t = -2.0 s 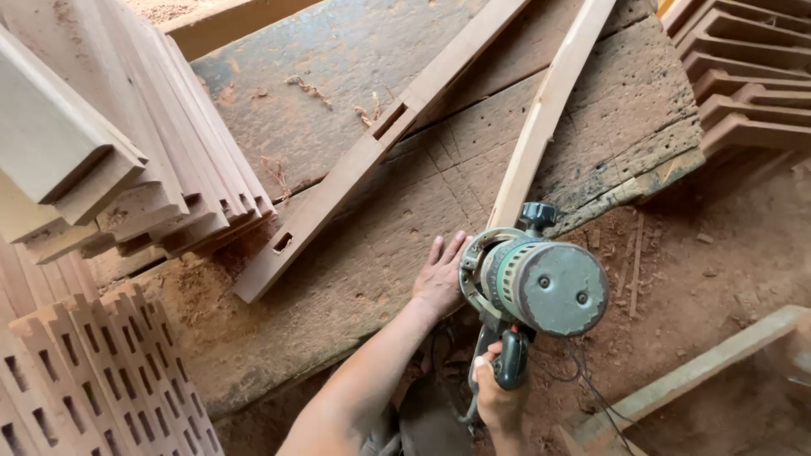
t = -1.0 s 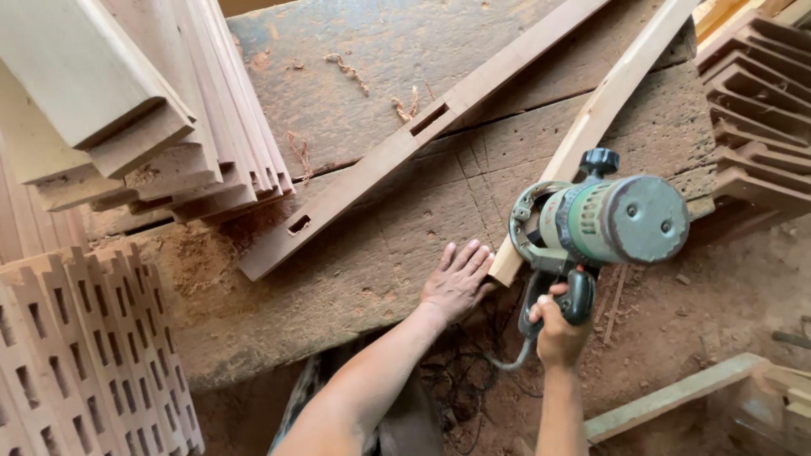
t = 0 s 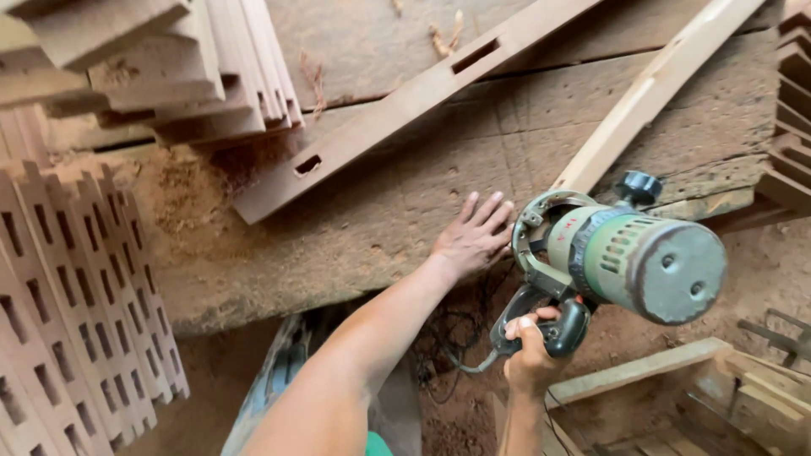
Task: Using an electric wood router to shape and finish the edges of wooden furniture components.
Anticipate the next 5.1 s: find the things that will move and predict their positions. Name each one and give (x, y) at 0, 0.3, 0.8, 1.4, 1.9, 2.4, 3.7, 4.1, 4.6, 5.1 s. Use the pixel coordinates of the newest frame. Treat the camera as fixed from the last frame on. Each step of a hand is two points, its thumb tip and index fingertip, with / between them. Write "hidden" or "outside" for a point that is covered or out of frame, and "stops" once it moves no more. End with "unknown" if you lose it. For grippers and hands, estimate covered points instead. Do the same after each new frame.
green electric wood router: (615, 260) (601, 277) (561, 283) (556, 287) (605, 251) (638, 189) (546, 293) (585, 268) (591, 247) (610, 214)
long pale wooden rail with mortise slots: (659, 82) (659, 82) (659, 82) (659, 82) (659, 82) (668, 67) (603, 136) (599, 144) (580, 153) (581, 146)
left hand: (507, 248)/(510, 224) (491, 244)/(513, 216) (496, 228)/(514, 208) (498, 227)/(512, 205) (500, 250)/(501, 229) (518, 269)/(503, 216) (433, 362)/(431, 305) (427, 367)/(431, 315) (414, 372)/(425, 322) (412, 371)/(422, 319)
right hand: (529, 322)/(544, 314) (510, 337)/(525, 324) (502, 341)/(514, 328) (493, 344)/(505, 332) (535, 317)/(553, 301) (569, 260)/(586, 249) (485, 359)/(497, 340) (512, 332)/(525, 324) (518, 304)/(528, 298) (542, 271)/(552, 264)

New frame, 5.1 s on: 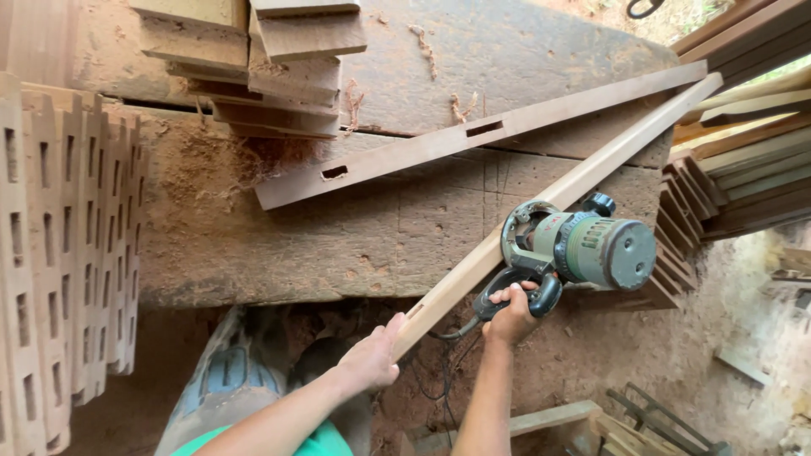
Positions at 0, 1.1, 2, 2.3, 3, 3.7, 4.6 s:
green electric wood router: (578, 250) (621, 208) (587, 229) (489, 256) (473, 253) (543, 261) (613, 251)
long pale wooden rail with mortise slots: (558, 196) (533, 215) (573, 189) (529, 195) (538, 229) (511, 236) (506, 230)
left hand: (386, 366)/(403, 319) (389, 370)/(401, 315) (388, 335)/(399, 290) (393, 304)/(392, 270) (374, 260)/(379, 218) (415, 257)/(429, 225) (404, 249)/(426, 216)
right hand: (517, 288)/(526, 284) (566, 249)/(574, 245) (517, 277)/(523, 271) (431, 304)/(445, 296) (416, 297)/(429, 292) (476, 285)/(483, 282) (546, 261)/(547, 259)

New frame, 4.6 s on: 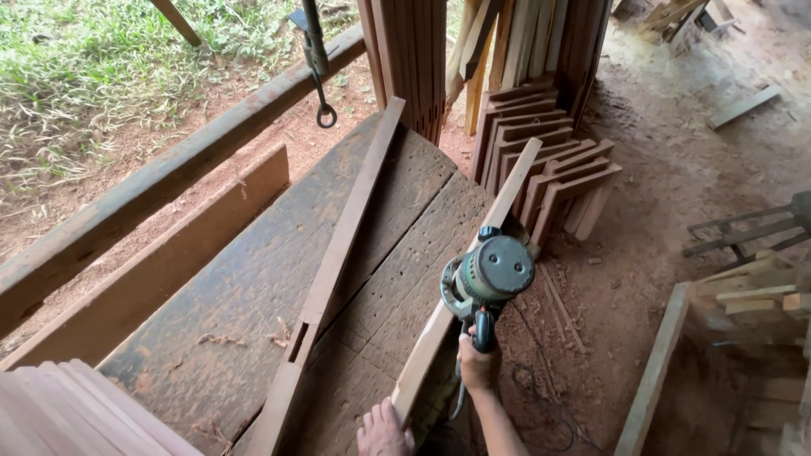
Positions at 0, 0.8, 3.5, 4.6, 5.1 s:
green electric wood router: (488, 275) (501, 236) (502, 243) (469, 294) (498, 259)
long pale wooden rail with mortise slots: (437, 327) (437, 322) (413, 370) (419, 350) (418, 375)
left hand: (406, 431)/(387, 398) (406, 427)/(385, 397) outside (422, 378)/(398, 360) unknown
right hand: (467, 338)/(467, 333) (484, 293)/(481, 288) (487, 305)/(487, 300) (451, 360)/(457, 348) (476, 319)/(476, 312)

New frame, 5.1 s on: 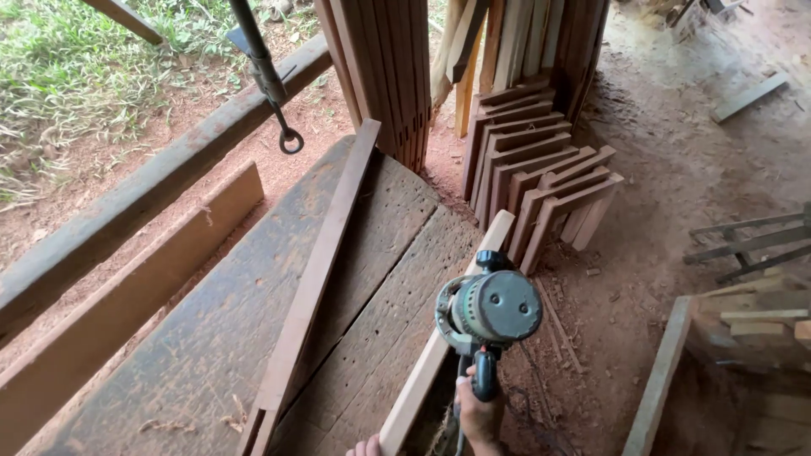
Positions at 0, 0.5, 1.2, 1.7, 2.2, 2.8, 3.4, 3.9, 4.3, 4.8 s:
green electric wood router: (489, 310) (526, 260) (539, 222) (540, 211) (545, 208) (493, 331) (480, 399) (499, 380) (491, 376) (501, 363)
long pale wooden rail with mortise slots: (403, 435) outside (406, 452) (405, 454) (404, 450) (401, 448) outside (389, 446) outside (382, 451)
right hand: (465, 382)/(466, 373) (500, 325)/(502, 319) (519, 279)/(522, 273) (526, 268)/(529, 262) (527, 263)/(530, 257) (464, 410)/(465, 395) outside outside/(530, 453) (535, 451)/(530, 442) (542, 436)/(538, 430)

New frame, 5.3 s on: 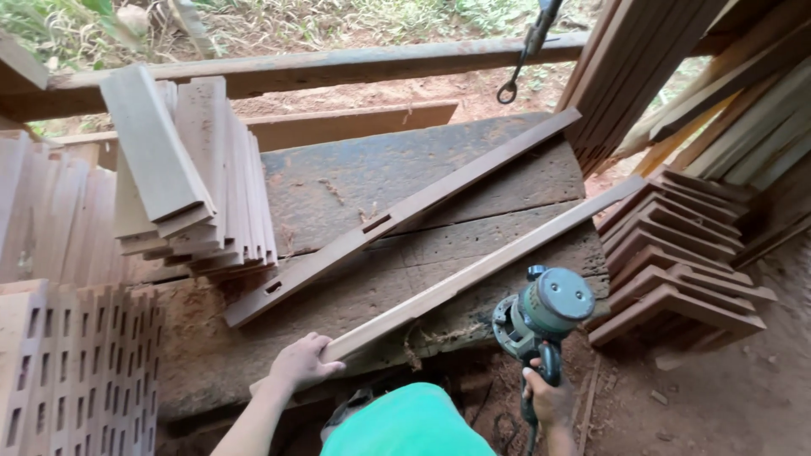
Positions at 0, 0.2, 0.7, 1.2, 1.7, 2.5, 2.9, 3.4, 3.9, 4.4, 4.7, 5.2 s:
long pale wooden rail with mortise slots: (444, 290) (446, 290) (453, 283) (457, 279) (452, 282) (407, 307) (393, 331) (413, 330) (331, 194) outside (329, 389) (358, 344)
left hand: (340, 367)/(331, 345) (320, 370)/(320, 341) (294, 371)/(288, 365) (334, 375)/(319, 348) (416, 320)/(412, 290) (245, 441)/(242, 408) (403, 331)/(381, 308) (428, 332)/(423, 322) (351, 343)/(334, 292) outside/(123, 420) (331, 393)/(325, 372) (351, 351)/(355, 344)
right hand: (532, 372)/(532, 364) (535, 371)/(536, 364) (533, 371)/(535, 364) (537, 371)/(538, 366) (531, 369)/(533, 363) (534, 370)/(534, 363) (539, 365)/(539, 359) (541, 357)/(540, 354) (543, 361)/(544, 356) (541, 366)/(540, 359) (543, 366)/(543, 360) (546, 358)/(543, 354)

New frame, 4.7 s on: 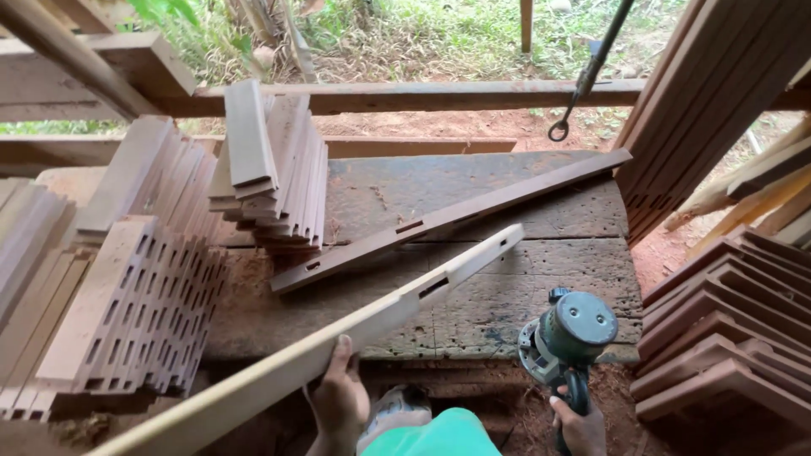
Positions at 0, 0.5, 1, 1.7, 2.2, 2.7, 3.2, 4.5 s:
green electric wood router: (568, 337) (568, 329) (567, 325) (570, 340) (569, 336) (673, 328) (717, 273) (680, 251)
long pale wooden rail with mortise slots: (336, 342) (376, 335) (427, 297) (447, 302) (446, 314) (468, 321) (445, 335) (405, 375)
left hand: (336, 343)/(337, 329) (369, 338)/(374, 335) (416, 303)/(424, 308) (478, 309)/(474, 280) (469, 312)/(473, 291) (544, 311)/(540, 280) (587, 290)/(585, 277) (621, 278)/(594, 276)
right hand: (556, 400)/(558, 396) (557, 389)/(556, 385) (556, 389)/(559, 383) (554, 400)/(559, 396) (570, 395)/(572, 391) (677, 394)/(681, 391) (725, 340)/(719, 330) (691, 313)/(687, 308)

